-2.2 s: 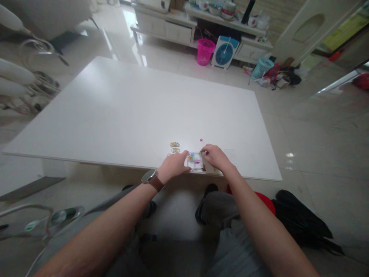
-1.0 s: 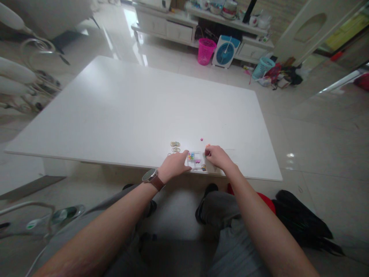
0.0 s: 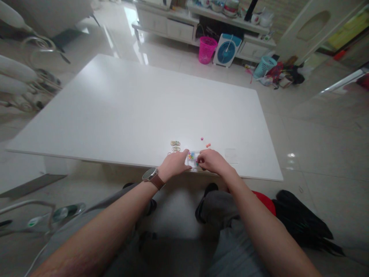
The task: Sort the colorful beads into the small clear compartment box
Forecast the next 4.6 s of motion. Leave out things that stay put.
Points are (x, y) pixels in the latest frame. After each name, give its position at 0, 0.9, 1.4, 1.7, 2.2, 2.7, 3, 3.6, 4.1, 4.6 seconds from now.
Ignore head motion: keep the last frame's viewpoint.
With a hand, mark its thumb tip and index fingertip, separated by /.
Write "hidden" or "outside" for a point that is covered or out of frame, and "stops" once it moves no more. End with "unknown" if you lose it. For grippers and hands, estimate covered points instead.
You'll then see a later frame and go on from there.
orange bead: (208, 145) (208, 145) (208, 145) (208, 145) (207, 151) (205, 154) (201, 161) hidden hidden hidden
right hand: (202, 163)/(199, 165) (201, 163)/(200, 164) (202, 160)/(201, 161) (212, 151)/(206, 147) (210, 153)/(207, 154) (206, 155)/(204, 155) (203, 163)/(203, 164) (202, 163)/(201, 162) (202, 164)/(201, 164) (202, 160)/(201, 161)

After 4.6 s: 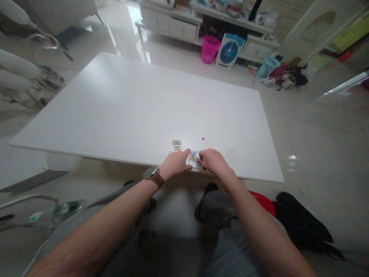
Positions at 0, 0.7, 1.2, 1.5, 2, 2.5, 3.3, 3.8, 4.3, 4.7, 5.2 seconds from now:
right hand: (203, 160)/(202, 160) (202, 163)/(203, 162) (202, 162)/(203, 162) (203, 163)/(203, 163) (202, 163)/(203, 163) (202, 161)/(203, 162) (203, 164)/(202, 164) (203, 163)/(203, 163) (203, 165)/(202, 164) (217, 150)/(214, 148) (211, 155)/(208, 157)

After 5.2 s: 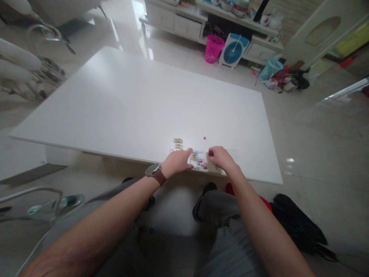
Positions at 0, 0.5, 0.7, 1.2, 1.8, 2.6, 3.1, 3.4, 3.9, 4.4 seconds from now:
pinkish-red bead: (205, 138) (205, 138) (205, 138) (205, 138) (205, 138) (205, 138) (205, 138) (205, 142) (207, 148) (201, 162)
teal bead: (210, 156) (202, 162) hidden hidden hidden hidden hidden hidden hidden hidden
right hand: (212, 155)/(209, 157) (204, 164)/(203, 163) (204, 164)/(202, 163) (204, 164)/(202, 164) (204, 163)/(203, 164) (203, 161)/(203, 161) (209, 149)/(203, 141) (209, 150)/(201, 139) (209, 148)/(206, 151) (204, 164)/(203, 164)

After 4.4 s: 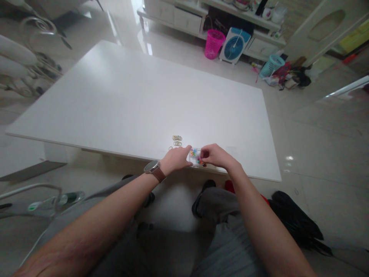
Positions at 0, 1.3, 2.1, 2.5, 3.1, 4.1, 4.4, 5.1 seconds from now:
left hand: (191, 164)/(190, 151) (191, 164)/(190, 152) (191, 164)/(190, 151) (191, 164)/(190, 152) (172, 139)/(172, 138) (173, 152)/(172, 153) (173, 151)/(172, 152) (179, 150)/(176, 153)
right hand: (203, 161)/(202, 161) (202, 162)/(202, 161) (204, 158)/(206, 158) (201, 161)/(197, 150) (199, 161)/(193, 148) (195, 160)/(189, 149) stops

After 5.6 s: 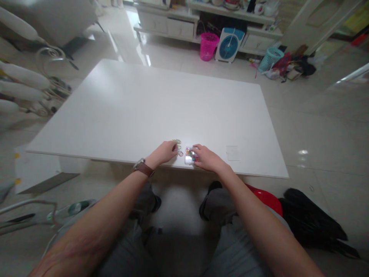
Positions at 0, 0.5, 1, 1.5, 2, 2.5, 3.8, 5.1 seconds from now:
small pale ring: (176, 149) (187, 151) (188, 151) (188, 150) (188, 149) (188, 149) (194, 148) hidden
left hand: (176, 150)/(176, 152) (186, 153)/(187, 152) (186, 151)/(189, 152) (188, 151)/(189, 150) (189, 149)/(188, 149) (190, 149)/(190, 150) (188, 148)/(189, 147) (177, 142)/(178, 142)
right hand: (195, 162)/(188, 152) (190, 152)/(187, 153) (189, 151)/(189, 155) (189, 151)/(187, 151) (189, 149)/(188, 150) (189, 149)/(187, 149) (195, 148)/(195, 147) (198, 150)/(197, 150)

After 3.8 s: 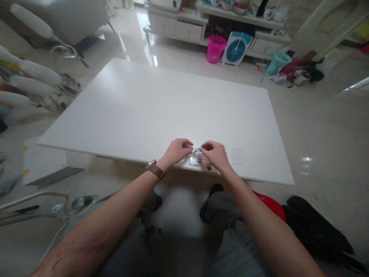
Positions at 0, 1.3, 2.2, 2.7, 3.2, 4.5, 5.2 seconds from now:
small pink ring: (186, 154) (186, 154) (185, 148) (184, 144) (196, 147) hidden hidden
left hand: (193, 149)/(194, 148) (182, 143)/(183, 143) (182, 155)/(182, 155) (183, 146)/(183, 146) (196, 149)/(195, 146) (180, 149)/(181, 148) (186, 145)/(186, 146)

